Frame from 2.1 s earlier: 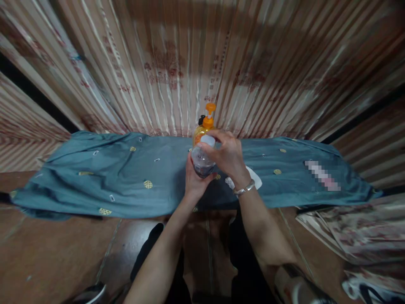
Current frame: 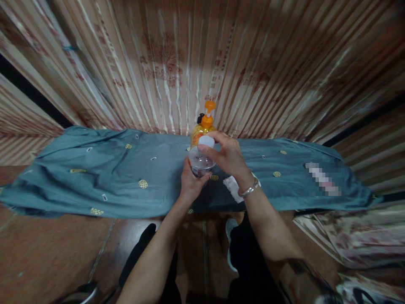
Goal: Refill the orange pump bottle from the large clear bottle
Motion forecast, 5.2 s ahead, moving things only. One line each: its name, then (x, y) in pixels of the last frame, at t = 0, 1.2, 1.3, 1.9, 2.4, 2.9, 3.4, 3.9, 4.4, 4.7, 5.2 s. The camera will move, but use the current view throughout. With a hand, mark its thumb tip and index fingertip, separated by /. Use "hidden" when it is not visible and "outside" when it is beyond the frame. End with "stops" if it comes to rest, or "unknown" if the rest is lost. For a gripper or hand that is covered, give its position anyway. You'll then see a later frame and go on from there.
white bottle cap: (206, 142) (206, 140) (207, 140) (207, 141) (206, 140) (207, 139) (207, 139) (208, 139) (208, 139) (211, 135) (234, 167)
right hand: (195, 144)/(200, 142) (192, 147)/(201, 133) (191, 145)/(202, 135) (193, 145)/(206, 136) (194, 145)/(206, 138) (193, 144)/(203, 136) (195, 143)/(204, 136) (194, 144)/(203, 137) (193, 146)/(204, 130) (200, 138)/(205, 133) (230, 174)/(230, 161)

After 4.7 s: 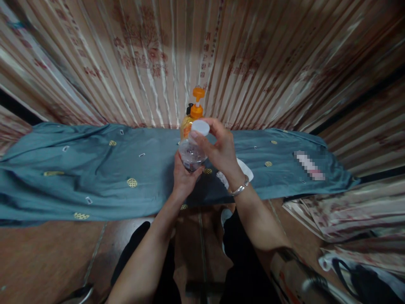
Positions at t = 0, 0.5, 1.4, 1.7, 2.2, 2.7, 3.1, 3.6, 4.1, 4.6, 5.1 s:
white bottle cap: (200, 127) (226, 160) hidden hidden hidden hidden hidden hidden (273, 180) stops
orange bottle: (189, 127) (189, 127) (189, 127) (189, 127) (193, 126) (223, 132) (227, 147) (225, 153) (227, 158) stops
orange pump head with tube: (198, 100) (198, 100) (198, 100) (198, 100) (197, 102) (243, 95) (243, 111) (235, 125) (242, 133) (246, 131) (251, 131)
left hand: (204, 166)/(184, 149) (204, 166)/(184, 149) (202, 167)/(185, 150) (202, 166)/(185, 150) (202, 168)/(178, 145) (197, 176)/(181, 159) (220, 188)/(212, 163) (229, 170)/(204, 147) (226, 176)/(207, 150) stops
right hand: (188, 131)/(194, 125) (222, 167)/(222, 154) (266, 183)/(257, 173) (235, 157)/(232, 143) (187, 134)/(190, 116) (219, 128)/(229, 119) (222, 142)/(232, 133) (243, 142)/(235, 142) (239, 165)/(239, 163) (244, 145)/(242, 130) (223, 143)/(227, 143)

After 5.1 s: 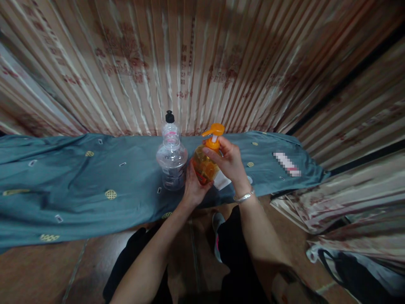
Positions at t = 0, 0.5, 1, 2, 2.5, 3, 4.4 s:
right hand: (200, 148)/(206, 148) (205, 149)/(207, 143) (207, 149)/(209, 137) (205, 148)/(212, 142) (204, 147)/(207, 143) (209, 147)/(209, 139) (204, 150)/(210, 139)

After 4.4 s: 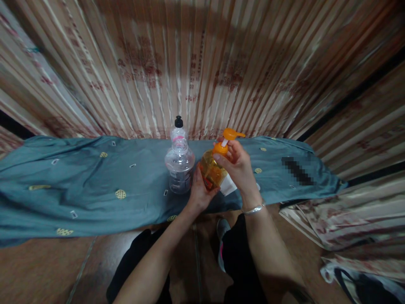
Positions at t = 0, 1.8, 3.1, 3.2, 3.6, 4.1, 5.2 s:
orange bottle: (213, 168) (219, 169) (220, 169) (221, 169) (219, 169) (221, 173) (215, 169)
orange pump head with tube: (227, 140) hidden (242, 152) (241, 152) (245, 155) stops
left hand: (219, 188)/(199, 162) (220, 189)/(203, 162) (220, 190)/(203, 163) (220, 190)/(203, 163) (220, 189)/(204, 162) (223, 191)/(206, 164) (182, 192)/(161, 173)

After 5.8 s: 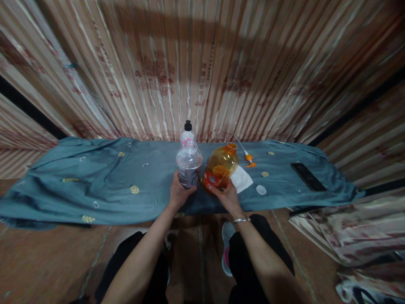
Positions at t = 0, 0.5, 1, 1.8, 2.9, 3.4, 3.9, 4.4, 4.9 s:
large clear bottle: (189, 166) (198, 165) (211, 164) (223, 161) (217, 161) (204, 166) (208, 167) (204, 166) (204, 163)
orange bottle: (220, 167) (228, 163) (249, 152) hidden (279, 130) (259, 136) (250, 159) (243, 165) (241, 162)
right hand: (207, 184)/(217, 177) (210, 182)/(219, 174) (221, 172)/(227, 166) unknown

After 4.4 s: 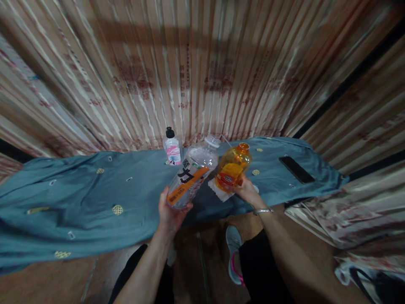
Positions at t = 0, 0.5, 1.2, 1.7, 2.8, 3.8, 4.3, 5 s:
orange bottle: (233, 167) (231, 164) (227, 163) (227, 163) (225, 161) (226, 164) stops
left hand: (170, 184)/(181, 182) (167, 182)/(178, 178) (162, 186)/(172, 184) (164, 188)/(177, 182) (167, 188)/(179, 183) (162, 187)/(172, 184) stops
right hand: (223, 185)/(229, 175) (223, 181)/(233, 175) (226, 181)/(235, 171) (226, 180)/(235, 171) (224, 178)/(233, 170) (226, 180)/(235, 169) (227, 178)/(236, 167) (222, 181)/(231, 170)

